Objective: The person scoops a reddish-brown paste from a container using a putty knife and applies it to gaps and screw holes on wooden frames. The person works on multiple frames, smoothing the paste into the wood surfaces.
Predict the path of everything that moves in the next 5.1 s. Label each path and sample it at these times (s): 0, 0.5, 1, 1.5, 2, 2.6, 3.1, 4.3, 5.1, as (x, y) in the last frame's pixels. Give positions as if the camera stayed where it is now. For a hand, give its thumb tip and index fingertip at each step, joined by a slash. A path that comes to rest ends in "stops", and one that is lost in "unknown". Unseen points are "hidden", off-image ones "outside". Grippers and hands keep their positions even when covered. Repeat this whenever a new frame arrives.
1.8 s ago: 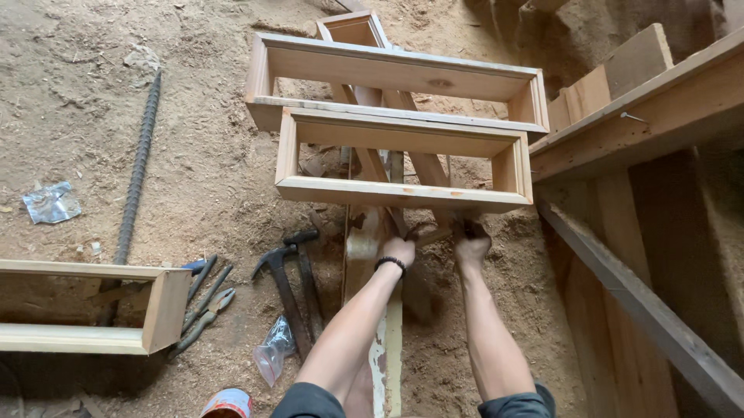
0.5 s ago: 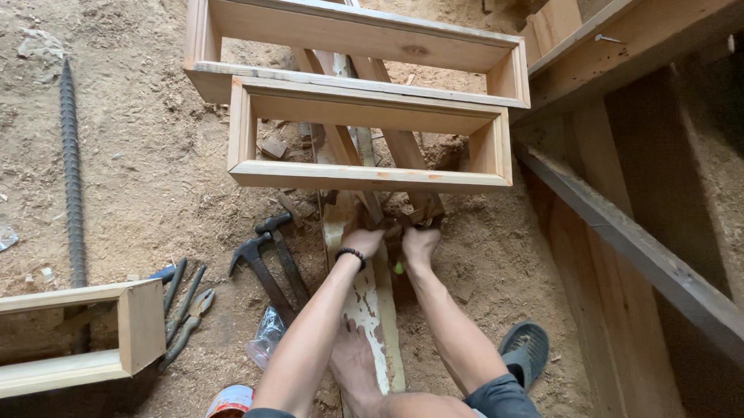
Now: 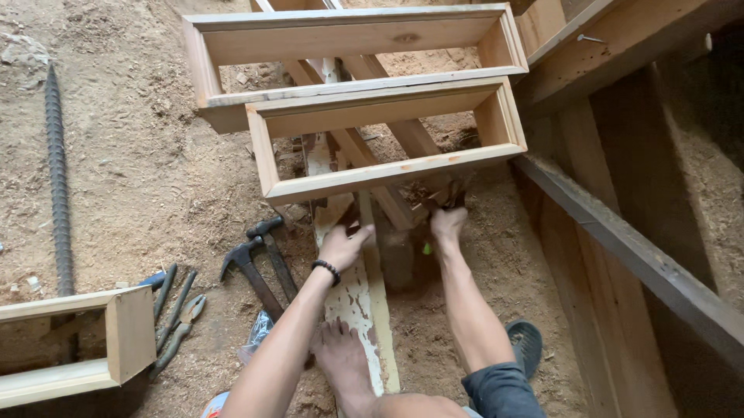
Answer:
rectangular wooden frame: (52, 346) (52, 346) (52, 346) (52, 346) outside (82, 336) (204, 322) (270, 298) (262, 316)
can of reddish-brown paste: (216, 408) (216, 408) (216, 408) (216, 408) (216, 408) (216, 408) (216, 408) (216, 408) (248, 415)
green-handled putty knife: (428, 244) (452, 218) (477, 191) (293, 235) (192, 311) (228, 320) (345, 303) (389, 264) (306, 339)
rectangular wooden frame: (387, 137) (404, 120) stops
long wooden frame: (355, 60) (345, 63) (215, 181) stops
long wooden frame: (360, 110) (353, 101) (362, 132) stops
left hand: (378, 232)/(356, 214) (296, 267)/(284, 252) (310, 272)/(298, 260) (217, 307)/(223, 306) (65, 367)/(100, 373) (214, 334)/(218, 334) (319, 325)/(316, 338) (278, 336)/(269, 350) outside/(223, 393)
right hand: (427, 204)/(435, 211) (450, 170)/(460, 166) (455, 194)/(471, 180) (292, 254)/(301, 252) (201, 324)/(193, 316) (174, 357)/(215, 274) (315, 320)/(327, 293) (363, 275)/(389, 245) (308, 352)/(301, 337)

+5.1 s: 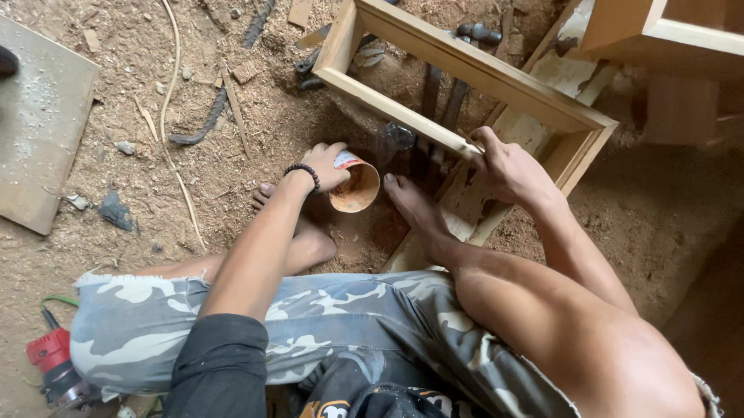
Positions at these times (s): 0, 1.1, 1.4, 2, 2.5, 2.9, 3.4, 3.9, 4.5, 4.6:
rectangular wooden frame: (463, 99) (552, 37) stops
can of reddish-brown paste: (352, 182) (449, 103) (436, 80) (438, 77) (445, 71) (454, 68) (426, 77) (454, 106) (467, 97) (464, 100)
green-handled putty knife: (479, 151) (602, 42) (464, 90) (447, 72) (433, 74) (472, 65) (512, 121) (575, 176) (634, 179) (625, 181)
left hand: (352, 181)/(347, 150) (382, 84)/(433, 44) (362, 54)/(418, 13) (356, 48)/outside (362, 50)/outside (372, 49)/outside (357, 63)/(393, 27) (395, 97)/(422, 74) (408, 83)/(440, 65) (405, 84)/(436, 68)
right hand: (473, 163)/(472, 147) (569, 83)/(573, 63) (498, 144)/(471, 68) (478, 137)/(464, 81) (454, 127)/(443, 86) (463, 130)/(481, 78) (522, 164)/(526, 129) (573, 183)/(565, 180) (625, 198)/(645, 171) (621, 198)/(634, 171)

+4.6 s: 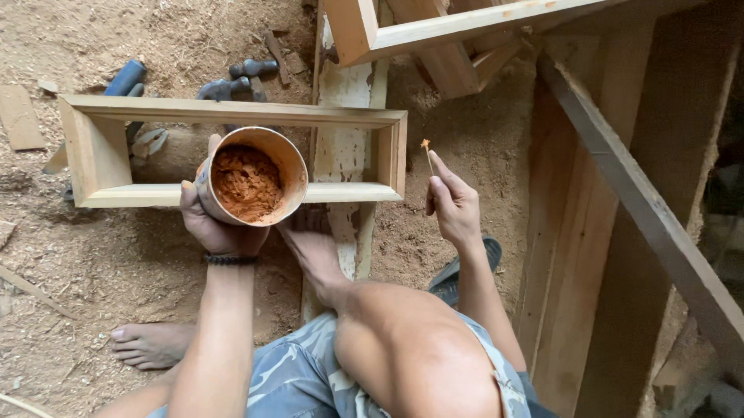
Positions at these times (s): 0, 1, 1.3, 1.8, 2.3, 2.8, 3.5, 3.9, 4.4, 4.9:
rectangular wooden frame: (235, 153) (235, 153) (235, 153) (235, 153) (235, 153) (215, 144) (231, 183) (224, 185) stops
can of reddish-brown paste: (252, 175) (255, 188) (252, 185) (256, 184) (256, 186) (256, 180) (222, 193) (217, 230) (222, 228) (212, 231)
green-handled putty knife: (430, 172) (414, 132) (414, 132) (412, 126) (418, 127) (398, 117) (359, 165) (325, 129) (314, 105) (299, 104)
left hand: (184, 185)/(209, 149) (188, 187)/(224, 143) (189, 190)/(220, 148) (190, 190)/(223, 149) (187, 188)/(223, 147) (190, 185)/(223, 148) (158, 208)/(176, 191) (151, 243)/(176, 192) (151, 240)/(180, 189) (145, 245)/(173, 195)
right hand: (434, 186)/(431, 161) (419, 149)/(412, 129) (422, 147)/(412, 129) (415, 134)/(405, 120) (429, 138)/(417, 119) (389, 127)/(379, 110) (351, 189)/(341, 159) (301, 152)/(301, 140) (294, 147)/(299, 147) (272, 127)/(303, 145)

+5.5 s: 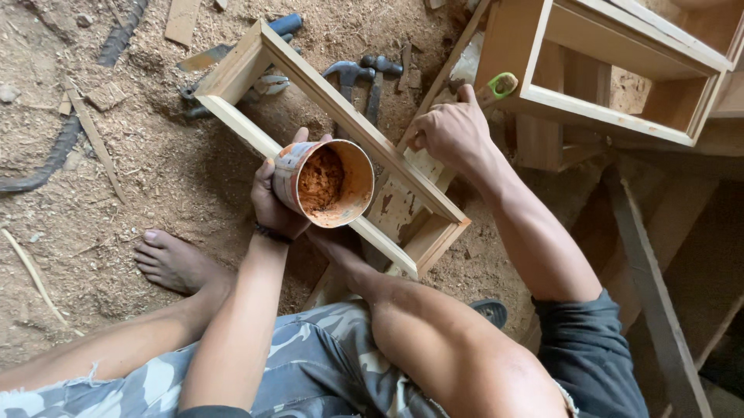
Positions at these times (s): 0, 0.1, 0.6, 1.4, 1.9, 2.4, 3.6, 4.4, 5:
can of reddish-brown paste: (324, 182) (324, 181) (324, 182) (326, 182) (328, 182) (331, 181) (329, 168) (332, 189) (337, 190)
green-handled putty knife: (453, 117) (455, 121) (448, 119) (455, 126) (452, 128) (456, 114) (434, 196) (449, 159) (447, 151)
left hand: (271, 170)/(307, 138) (273, 170)/(308, 138) (272, 168)/(307, 137) (273, 169)/(304, 140) (276, 169)/(310, 137) (280, 171)/(311, 140) (276, 163)/(299, 132) (282, 172)/(312, 140) (288, 171)/(319, 140)
right hand: (417, 133)/(420, 148) (414, 136)/(418, 145) (413, 136)/(424, 155) (418, 154)/(430, 149) (413, 158)/(434, 160) (432, 128)/(438, 153) (407, 211)/(422, 202) (419, 181)/(427, 170) (412, 183)/(421, 170)

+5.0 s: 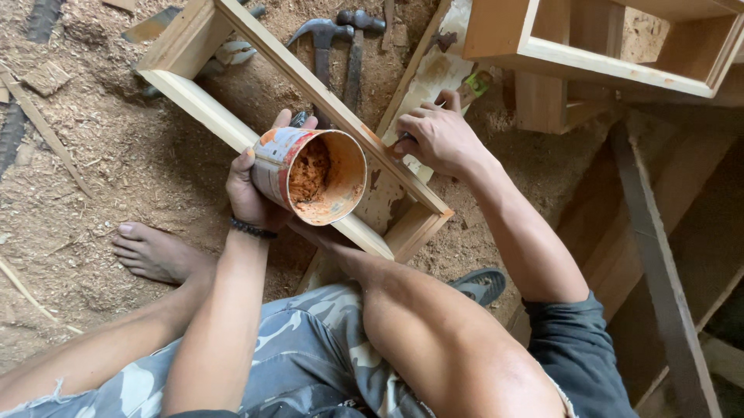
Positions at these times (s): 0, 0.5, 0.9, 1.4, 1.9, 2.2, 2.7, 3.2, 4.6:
green-handled putty knife: (434, 120) (441, 131) (455, 171) (377, 132) (421, 171) (435, 185) (438, 168) (434, 133) (433, 160)
left hand: (250, 158)/(286, 118) (249, 161)/(283, 120) (247, 163)/(281, 121) (240, 162)/(274, 120) (239, 161)/(274, 117) (239, 162)/(274, 119) (247, 161)/(282, 118) (251, 161)/(284, 119) (268, 165)/(302, 124)
right hand: (397, 158)/(406, 143) (403, 158)/(410, 152) (420, 164)/(425, 151) (379, 150)/(371, 141) (402, 179)/(408, 177) (420, 195)/(425, 198) (434, 179)/(430, 166) (410, 163)/(410, 156) (417, 147)/(415, 139)

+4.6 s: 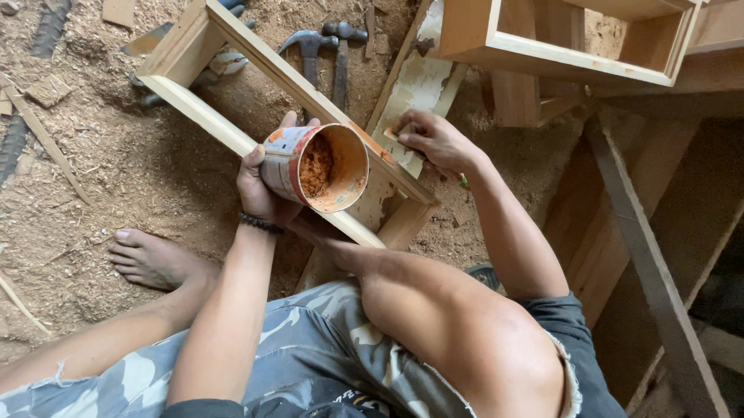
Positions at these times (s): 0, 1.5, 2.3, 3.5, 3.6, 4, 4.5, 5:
green-handled putty knife: (418, 151) (419, 166) (438, 189) (435, 130) (435, 131) (468, 151) (440, 160) (428, 165)
right hand: (403, 139)/(400, 132) (398, 170)/(395, 166) (416, 191)/(411, 186) (407, 163)/(411, 157) (406, 165)/(411, 158) (444, 175)/(444, 173) (406, 161)/(404, 154) (398, 166)/(393, 159)

